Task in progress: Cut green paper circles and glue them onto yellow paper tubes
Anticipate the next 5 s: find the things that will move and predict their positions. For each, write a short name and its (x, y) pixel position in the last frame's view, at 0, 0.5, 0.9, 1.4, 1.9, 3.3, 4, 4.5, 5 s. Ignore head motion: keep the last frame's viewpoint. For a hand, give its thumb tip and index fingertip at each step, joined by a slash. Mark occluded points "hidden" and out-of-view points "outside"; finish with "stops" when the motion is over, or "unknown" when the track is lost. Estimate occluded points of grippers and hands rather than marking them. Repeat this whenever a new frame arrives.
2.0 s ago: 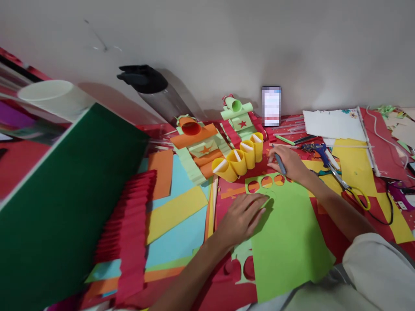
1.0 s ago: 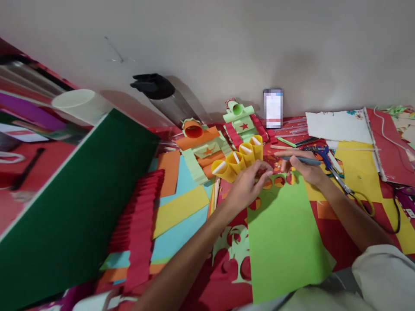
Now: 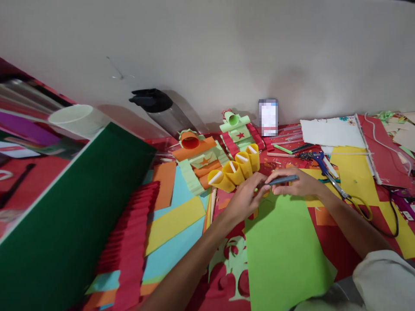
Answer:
blue-gray pen: (282, 181) (275, 179) (280, 162) hidden hidden (273, 163) stops
row of yellow paper tubes: (235, 169) (235, 169) (241, 164) (252, 179) (254, 183) (237, 164) (233, 166) stops
white marker: hidden hidden hidden (238, 172) (238, 168) (271, 178) (306, 178) (285, 197) (283, 196)
left hand: (269, 185)/(268, 188) (266, 184)/(265, 188) (245, 174)/(242, 154) (238, 200)/(253, 190) (240, 202)/(251, 195) (238, 178)/(241, 163) (259, 204)/(265, 202) (252, 220)/(270, 212) (253, 219)/(269, 211)
right hand: (272, 192)/(269, 186) (269, 184)/(271, 182) (283, 163)/(282, 162) (272, 156)/(264, 158) (253, 160)/(245, 161) (273, 175)/(273, 175) (296, 170)/(301, 175) (276, 201)/(276, 201) (276, 202)/(276, 202)

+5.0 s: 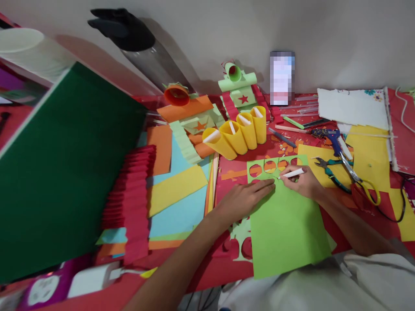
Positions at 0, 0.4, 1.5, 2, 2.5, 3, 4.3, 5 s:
white marker: (292, 174) (292, 174) (292, 176) (291, 178) (286, 182) (287, 182) (289, 183) (273, 172)
left hand: (256, 193)/(273, 187) (255, 193)/(273, 187) (250, 194)/(270, 188) (251, 189)/(272, 186) (247, 188)/(273, 186) (247, 187)/(273, 185) (262, 195)/(272, 190) (277, 202)/(281, 192)
right hand: (281, 179)/(281, 179) (281, 180)/(282, 180) (283, 181)/(284, 182) (283, 184)/(284, 185) (281, 186)/(281, 186) (280, 187)/(279, 187) (281, 183)/(271, 182) (270, 180)/(271, 179)

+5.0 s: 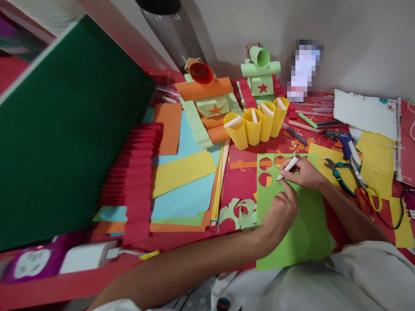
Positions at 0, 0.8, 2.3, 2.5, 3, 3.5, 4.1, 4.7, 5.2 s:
white marker: (289, 168) (287, 169) (291, 164) (293, 162) (293, 162) (293, 163) (293, 162) (294, 162) (321, 164)
left hand: (283, 198)/(287, 189) (286, 196)/(286, 186) (284, 195)/(285, 185) (284, 195)/(285, 186) (283, 194)/(285, 185) (283, 194)/(284, 186) (284, 194)/(284, 187) (283, 192)/(283, 188) (275, 189)/(281, 186)
right hand: (280, 175)/(280, 175) (279, 174)/(278, 176) (281, 167)/(282, 169) (282, 164)/(285, 168) (283, 164)/(287, 169) (284, 166)/(291, 170) (284, 167)/(290, 170) (284, 165)/(290, 169) (307, 165)/(307, 165)

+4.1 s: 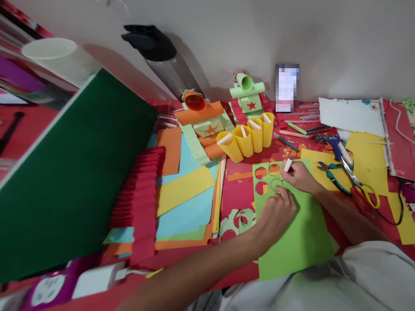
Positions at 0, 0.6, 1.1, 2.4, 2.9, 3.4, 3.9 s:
white marker: (287, 168) (288, 168) (315, 169) (307, 191) (254, 178) (239, 179) (235, 189)
left hand: (282, 200)/(282, 193) (281, 198)/(281, 194) (272, 196)/(278, 192) (290, 192)/(294, 182) (247, 187)/(247, 182) (261, 185)/(260, 175) (274, 185)/(272, 182)
right hand: (279, 173)/(285, 176) (279, 172)/(285, 175) (298, 169)/(300, 169) (303, 192)/(296, 185) (293, 182)/(289, 177) (338, 161)/(336, 158) (348, 179)/(349, 175)

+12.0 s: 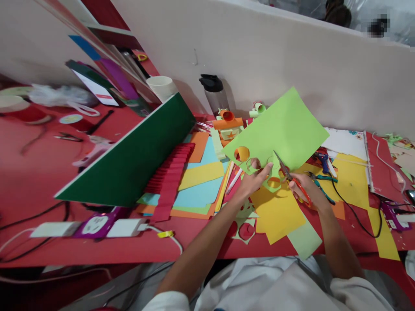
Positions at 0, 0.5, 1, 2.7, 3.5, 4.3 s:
light green paper sheet with circular holes: (278, 136) (276, 140) (277, 145) (281, 159) (279, 155) (281, 149)
scissors with yellow and orange handles: (290, 177) (290, 178) (290, 179) (292, 185) (293, 187) (282, 176)
left hand: (270, 162)/(256, 170) (269, 163)/(254, 168) (270, 166)/(254, 168) (271, 179)/(258, 173) (260, 160)/(266, 157) (274, 164)/(269, 164)
right hand: (285, 182)/(285, 186) (285, 182)/(284, 186) (284, 184)/(282, 185) (290, 195)/(288, 193) (293, 196)/(284, 196) (270, 180)/(272, 179)

